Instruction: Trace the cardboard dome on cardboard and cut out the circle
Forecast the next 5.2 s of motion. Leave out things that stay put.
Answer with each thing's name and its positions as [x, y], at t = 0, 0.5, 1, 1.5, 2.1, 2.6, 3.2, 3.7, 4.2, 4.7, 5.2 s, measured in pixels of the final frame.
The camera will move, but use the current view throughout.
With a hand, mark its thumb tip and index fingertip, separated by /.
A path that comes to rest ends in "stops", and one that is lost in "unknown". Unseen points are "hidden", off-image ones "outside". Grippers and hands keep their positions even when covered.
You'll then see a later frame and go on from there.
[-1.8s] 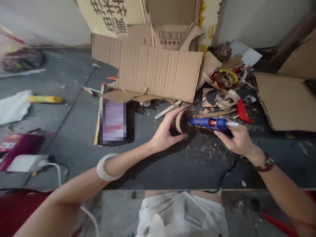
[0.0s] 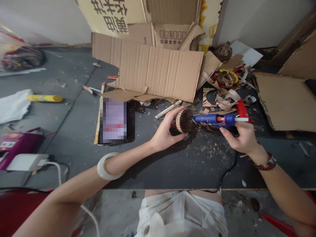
blue hot glue gun: [217, 120] [216, 120] [215, 121] [219, 118] [223, 116] [223, 117] [220, 119] [217, 120] [214, 123] [215, 121] [218, 120]
right hand: [220, 129]/[219, 123] [220, 129]/[219, 122] [220, 129]/[219, 122] [222, 127]/[221, 121] [224, 124]/[224, 119] [225, 125]/[226, 119] [222, 126]/[222, 122] [219, 128]/[220, 123] [217, 130]/[218, 124] [218, 130]/[217, 123] [215, 127]/[220, 120]

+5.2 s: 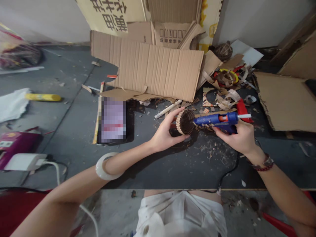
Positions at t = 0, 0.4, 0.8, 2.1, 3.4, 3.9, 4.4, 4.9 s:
blue hot glue gun: [218, 120] [217, 120] [219, 118] [228, 116] [225, 118] [221, 119] stops
left hand: [188, 137]/[185, 108] [188, 137]/[185, 108] [188, 135]/[183, 107] [188, 134]/[179, 104] [188, 135]/[181, 106] [188, 136]/[184, 107] stops
right hand: [215, 127]/[220, 120] [219, 127]/[220, 123] [221, 126]/[222, 123] [221, 124]/[229, 119] [221, 126]/[228, 123] [224, 127]/[225, 121] [223, 127]/[224, 120] [222, 128]/[224, 122]

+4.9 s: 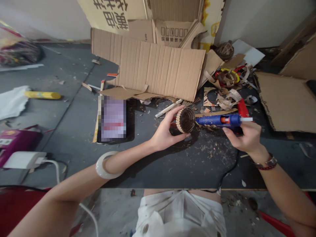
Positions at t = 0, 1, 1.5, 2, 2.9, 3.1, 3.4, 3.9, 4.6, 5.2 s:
blue hot glue gun: [221, 120] [220, 121] [219, 120] [218, 120] [215, 122] stops
right hand: [223, 128]/[225, 122] [222, 128]/[224, 123] [221, 128]/[223, 122] [220, 129]/[222, 122] [219, 130]/[220, 123] [218, 130]/[220, 122] [218, 132]/[219, 125] [218, 130]/[220, 123] [218, 131]/[220, 127] [218, 132]/[220, 127]

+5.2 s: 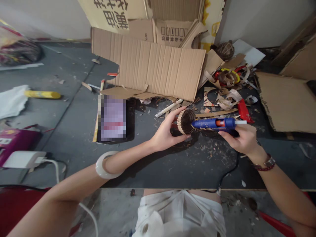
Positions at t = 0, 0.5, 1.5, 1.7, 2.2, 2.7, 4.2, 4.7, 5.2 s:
blue hot glue gun: [216, 124] [216, 122] [218, 121] [218, 123] [220, 120] [225, 117] [227, 119] [231, 114] [243, 107]
left hand: [189, 137]/[186, 108] [189, 137]/[186, 107] [189, 136]/[185, 107] [189, 137]/[186, 107] [189, 136]/[185, 107] [189, 136]/[185, 107] [189, 136]/[185, 106] [191, 140]/[186, 108] [191, 146]/[188, 114]
right hand: [218, 132]/[220, 127] [217, 131]/[220, 123] [220, 129]/[221, 122] [220, 130]/[222, 124] [222, 127]/[223, 123] [226, 125]/[229, 122] [227, 125]/[231, 123] [231, 121]/[234, 120] [239, 118]/[242, 106]

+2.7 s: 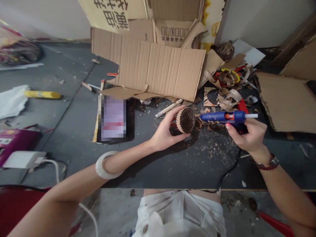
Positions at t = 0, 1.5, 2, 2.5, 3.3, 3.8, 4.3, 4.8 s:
coiled cardboard dome: [185, 120] [185, 121] [187, 122] [189, 127] [185, 123] stops
blue hot glue gun: [225, 117] [227, 119] [231, 114] [243, 107] [242, 107] [228, 115] [219, 120] [218, 120]
left hand: [189, 136]/[185, 107] [189, 136]/[185, 107] [191, 140]/[187, 108] [191, 146]/[188, 114] [189, 138]/[184, 107] [190, 138]/[186, 109] stops
right hand: [226, 125]/[230, 122] [227, 125]/[231, 123] [231, 122]/[234, 120] [239, 118]/[242, 106] [239, 118]/[241, 106] [215, 128]/[228, 118] [217, 127]/[222, 120] [220, 127]/[223, 121]

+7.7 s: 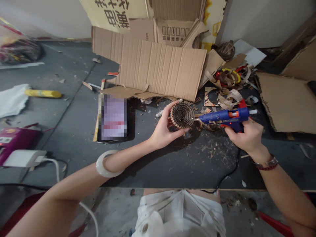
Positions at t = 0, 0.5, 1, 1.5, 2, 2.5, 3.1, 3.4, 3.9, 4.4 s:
right hand: [225, 124]/[230, 117] [227, 122]/[231, 115] [232, 120]/[233, 117] [224, 124]/[230, 117] [222, 126]/[230, 118] [223, 126]/[231, 120] [226, 125]/[233, 119] [223, 126]/[231, 119] stops

